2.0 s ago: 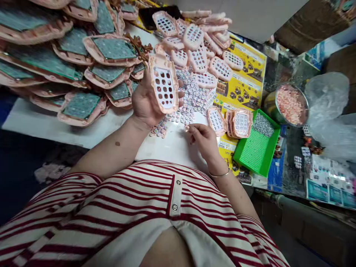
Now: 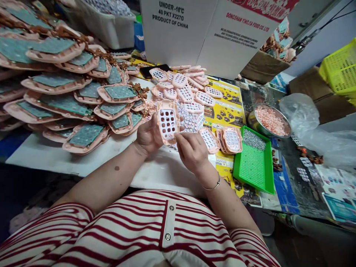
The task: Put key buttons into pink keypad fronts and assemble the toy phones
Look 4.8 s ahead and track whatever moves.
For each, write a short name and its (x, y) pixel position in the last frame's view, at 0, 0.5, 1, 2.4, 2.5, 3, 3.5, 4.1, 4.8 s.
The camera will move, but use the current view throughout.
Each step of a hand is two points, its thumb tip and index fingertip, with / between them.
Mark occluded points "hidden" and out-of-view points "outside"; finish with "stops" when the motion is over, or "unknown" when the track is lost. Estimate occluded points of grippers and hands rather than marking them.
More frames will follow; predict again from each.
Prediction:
pink keypad front: (168, 122) (167, 120) (158, 113) (176, 132) (177, 132) (192, 127) (231, 142) (231, 138) (231, 138)
pink keypad front: (209, 140) (209, 140) (209, 140) (209, 140) (209, 140) (209, 140) (209, 140) (184, 134) (156, 115)
white key button sheet: hidden hidden hidden (176, 132) (176, 132) (192, 126) (232, 140) (230, 138) (230, 138)
left hand: (157, 108)/(174, 107) (154, 105)/(172, 106) (142, 99)/(163, 97) (170, 118)/(182, 118) (171, 119)/(182, 121) (171, 123)/(186, 122) (172, 124)/(185, 122) (172, 117)/(188, 129) (139, 96)/(166, 100)
right hand: (179, 140)/(171, 134) (179, 142)/(180, 128) (189, 136)/(185, 134) (172, 148)/(173, 129) (169, 150)/(173, 128) (191, 147)/(187, 132) (224, 147)/(229, 140) (198, 146)/(191, 139) (197, 130)/(194, 127)

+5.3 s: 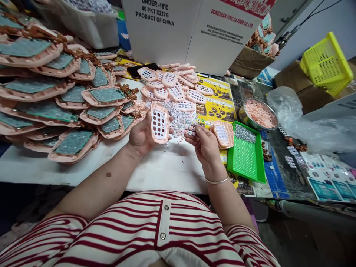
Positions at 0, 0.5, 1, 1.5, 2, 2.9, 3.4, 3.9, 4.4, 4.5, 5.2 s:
pink keypad front: (159, 123) (169, 132) (170, 130) (170, 132) (169, 133) (131, 102) (148, 113) (160, 121) (226, 134) stops
white key button sheet: (190, 131) (170, 130) (171, 129) (170, 133) (167, 134) (132, 103) (149, 114) (160, 122) (226, 133) stops
left hand: (151, 109)/(166, 110) (166, 129)/(173, 123) (174, 134)/(174, 115) (169, 131)/(176, 121) (167, 128)/(173, 124) (111, 96)/(127, 79) (135, 106)/(149, 92) (152, 115)/(163, 104) (154, 116)/(167, 113) (153, 116)/(167, 113) (160, 114)/(169, 111)
right hand: (195, 125)/(194, 129) (168, 129)/(169, 123) (181, 131)/(180, 132) (174, 139)/(168, 130) (162, 151)/(166, 129) (146, 155)/(142, 153) (174, 135)/(166, 127) (160, 146)/(154, 134) (232, 144)/(226, 139) (234, 147)/(227, 139) (192, 110)/(193, 106)

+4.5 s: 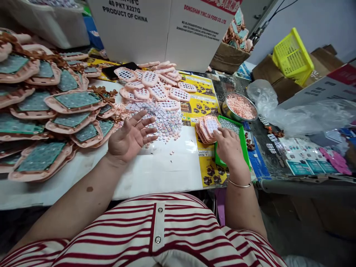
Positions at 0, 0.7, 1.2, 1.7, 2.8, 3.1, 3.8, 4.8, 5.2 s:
pink keypad front: (170, 105) (170, 103) (136, 123) (134, 121) (115, 113) (120, 115) (122, 115) (136, 121) (125, 112)
left hand: (130, 116)/(148, 111) (139, 113)/(150, 110) (130, 114)/(133, 103) (125, 112)/(133, 105) (97, 99)/(115, 93) (107, 104)/(117, 96) (104, 103)/(119, 96) (122, 115)/(137, 103) (109, 106)/(123, 92)
right hand: (220, 139)/(212, 132) (176, 107)/(178, 102) (145, 134)/(146, 126) (176, 135)/(176, 139) (161, 135)/(157, 134) (167, 142)/(162, 139) (159, 157)/(156, 157) (168, 98)/(168, 99) (159, 97)/(160, 90)

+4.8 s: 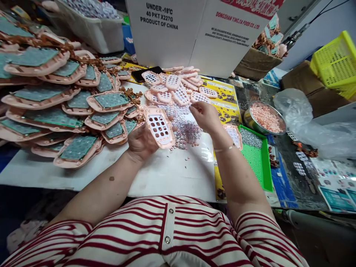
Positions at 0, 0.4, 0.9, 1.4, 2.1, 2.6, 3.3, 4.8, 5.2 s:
pink keypad front: (159, 128) (150, 119) (150, 122) (154, 125) (168, 139) (169, 140) (187, 126) hidden hidden
white key button sheet: hidden hidden hidden (196, 129) (173, 136) (169, 139) (188, 125) hidden hidden
left hand: (148, 122)/(161, 109) (138, 113)/(150, 100) (138, 116)/(150, 103) (144, 117)/(154, 104) (161, 130)/(168, 129) (163, 133)/(170, 126) (162, 132)/(177, 128) (165, 128)/(177, 123) (162, 123)/(173, 118)
right hand: (189, 106)/(188, 107) (179, 103)/(180, 97) (188, 138)/(188, 136) (193, 128)/(194, 130) (179, 140)/(174, 139) (180, 150)/(165, 140) (188, 147)/(180, 133) (204, 107)/(211, 98) (199, 99)/(206, 99)

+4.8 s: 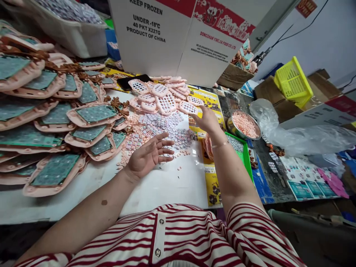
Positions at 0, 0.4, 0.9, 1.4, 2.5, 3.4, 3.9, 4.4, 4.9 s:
pink keypad front: (189, 108) (185, 106) (149, 144) (135, 133) (120, 131) (145, 142) stops
left hand: (157, 142)/(168, 135) (154, 137)/(164, 130) (144, 138)/(155, 129) (110, 117)/(141, 117) (89, 119)/(124, 113) (131, 139)/(154, 133) (125, 133)/(146, 121) (125, 136)/(148, 123) (129, 138)/(150, 124)
right hand: (193, 116)/(199, 107) (187, 108)/(194, 107) (147, 163)/(142, 152) (155, 162)/(155, 161) (150, 159)/(155, 160) (143, 175)/(144, 156) (180, 137)/(180, 134) (186, 132)/(183, 126) (180, 143)/(171, 142)

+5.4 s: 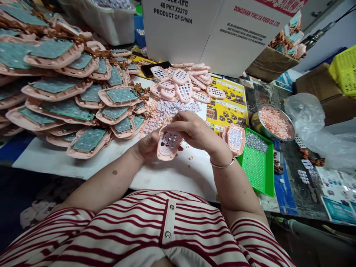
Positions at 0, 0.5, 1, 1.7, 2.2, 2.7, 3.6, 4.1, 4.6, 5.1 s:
pink keypad front: (169, 143) (165, 130) (165, 131) (166, 132) (180, 127) (239, 141) (233, 140) (229, 140) stops
pink keypad front: (216, 93) (216, 93) (216, 93) (216, 93) (216, 93) (216, 93) (209, 93) (204, 94) (151, 119) (169, 132)
white key button sheet: (171, 139) (163, 133) (165, 134) (165, 131) (180, 126) (239, 139) (234, 139) (230, 139) stops
left hand: (154, 132)/(178, 133) (149, 123)/(174, 122) (150, 125)/(175, 122) (152, 127)/(175, 126) (153, 125)/(178, 119) (160, 123)/(178, 120) (161, 113)/(177, 116) (155, 110)/(169, 112) (139, 103)/(158, 106) (144, 111)/(174, 114)
right hand: (173, 128)/(163, 130) (163, 152)/(162, 132) (167, 146)/(163, 131) (162, 151)/(162, 136) (181, 145)/(177, 136) (237, 151)/(233, 145) (211, 99)/(211, 91) (212, 88)/(204, 88) (161, 128)/(157, 117) (183, 117)/(183, 116)

